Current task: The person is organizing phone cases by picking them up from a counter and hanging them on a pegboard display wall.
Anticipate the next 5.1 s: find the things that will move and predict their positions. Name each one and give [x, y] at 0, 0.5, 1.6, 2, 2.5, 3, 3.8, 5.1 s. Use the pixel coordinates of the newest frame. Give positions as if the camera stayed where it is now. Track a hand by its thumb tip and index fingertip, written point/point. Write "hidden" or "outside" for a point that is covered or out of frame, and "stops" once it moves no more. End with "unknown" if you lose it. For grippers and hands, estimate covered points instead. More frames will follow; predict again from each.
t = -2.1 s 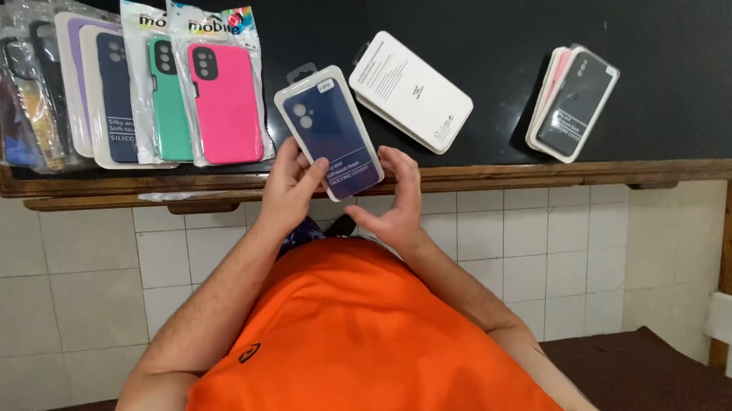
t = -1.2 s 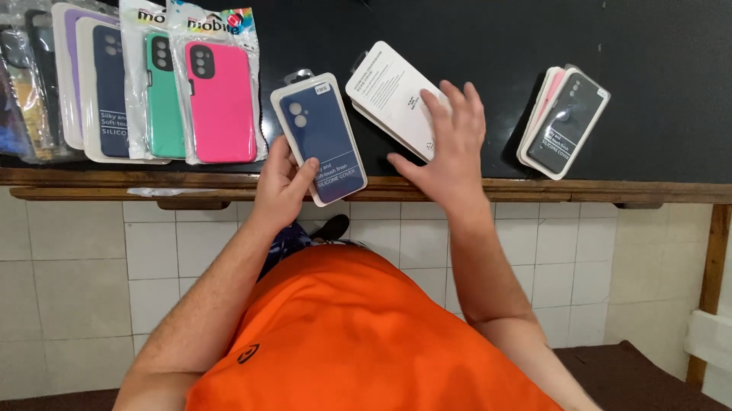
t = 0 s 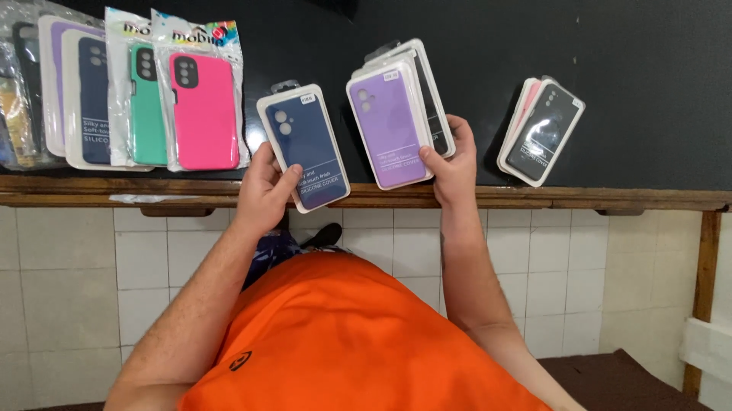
navy blue phone case in white packaging: [304, 148] [305, 150] [305, 151] [306, 151] [334, 155] [333, 153] [333, 153] [420, 129]
black phone case in white packaging: [416, 103] [423, 98] [425, 96] [422, 97] [428, 97] [417, 103] [469, 113] [429, 128]
lilac phone case in white packaging: [388, 127] [394, 122] [393, 120] [392, 120] [399, 118] [387, 128] [219, 139] [319, 135]
left hand: [295, 164]/[293, 150] [296, 164]/[295, 146] [295, 167]/[294, 148] [298, 165]/[296, 149] [322, 167]/[296, 131] [331, 163]/[311, 135] [226, 153]/[212, 130] [323, 146]/[308, 130]
right hand: [418, 148]/[443, 121] [421, 150]/[451, 123] [419, 148]/[450, 119] [417, 146]/[446, 120] [419, 147]/[449, 122] [412, 159]/[442, 129] [467, 150]/[480, 142] [417, 162]/[470, 126]

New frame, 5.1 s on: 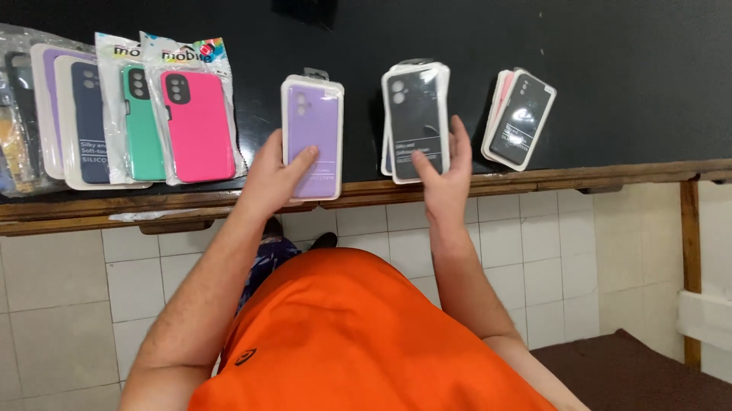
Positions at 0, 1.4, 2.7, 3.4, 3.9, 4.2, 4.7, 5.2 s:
navy blue phone case in white packaging: [408, 123] [406, 141] stops
black phone case in white packaging: [416, 123] [424, 206] outside outside hidden hidden hidden hidden
lilac phone case in white packaging: [312, 138] [312, 159] stops
left hand: [317, 148]/[301, 136] [419, 196]/[426, 186] outside unknown
right hand: [408, 156]/[455, 118] [421, 246]/[464, 215] outside unknown

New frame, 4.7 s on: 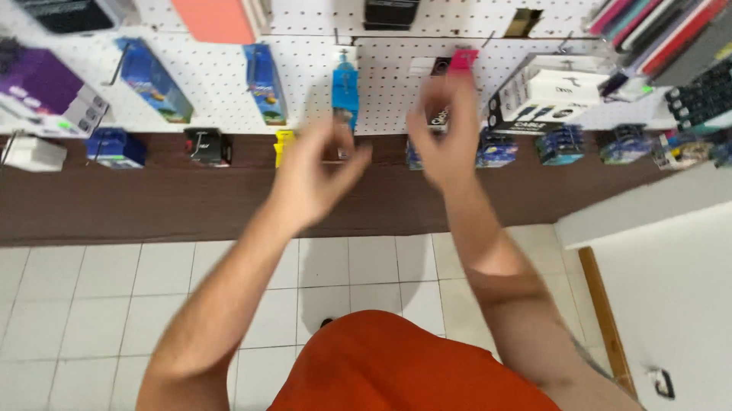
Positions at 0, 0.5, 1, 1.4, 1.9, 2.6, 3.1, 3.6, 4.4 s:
left hand: [366, 152]/[346, 156] [237, 397]/[233, 406] outside outside outside outside outside outside outside
right hand: [417, 110]/[423, 94] [307, 333]/[299, 330] outside outside outside outside outside outside outside

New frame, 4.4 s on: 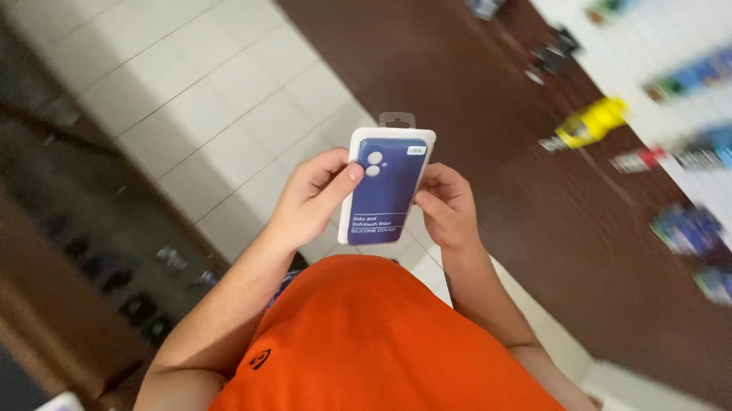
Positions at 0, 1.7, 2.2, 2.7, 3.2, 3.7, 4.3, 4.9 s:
navy blue phone case in white packaging: [383, 187] outside outside outside stops
right hand: [416, 193]/[412, 178] outside outside [539, 202]/[546, 183] [358, 277]/[347, 270] [160, 363]/[140, 364] [69, 394]/[15, 401] outside

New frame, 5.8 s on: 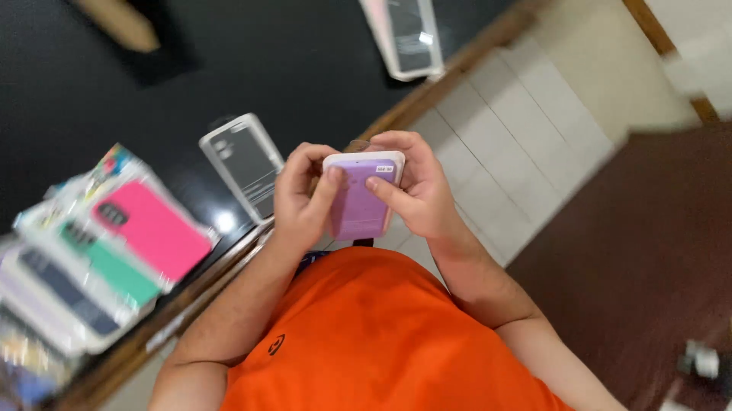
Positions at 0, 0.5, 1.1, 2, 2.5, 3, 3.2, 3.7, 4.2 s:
lilac phone case in white packaging: [363, 195] [433, 290] outside outside outside outside outside outside hidden
left hand: [342, 174]/[344, 155] [472, 286]/[478, 286] outside outside unknown
right hand: [366, 183]/[376, 140] [456, 313]/[503, 294] outside outside unknown

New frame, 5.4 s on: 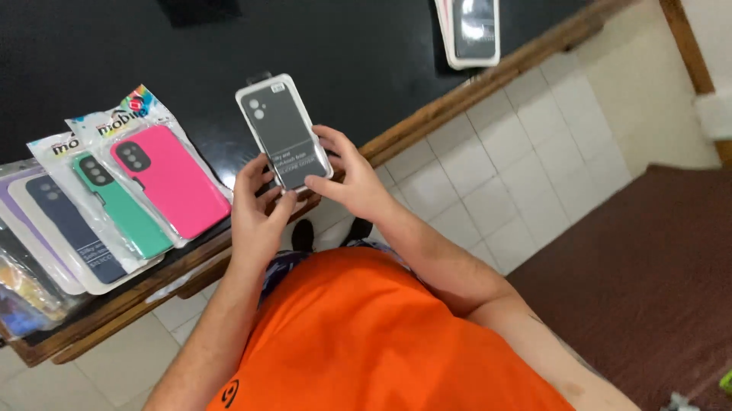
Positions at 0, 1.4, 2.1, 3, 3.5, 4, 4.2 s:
black phone case in white packaging: [285, 135] [315, 161] [483, 234] outside outside outside outside
left hand: [295, 194]/[266, 161] [306, 183]/[304, 168] [456, 189]/[463, 194] outside outside outside outside
right hand: [305, 177]/[316, 126] [347, 110]/[339, 127] [469, 226]/[462, 225] outside outside outside outside

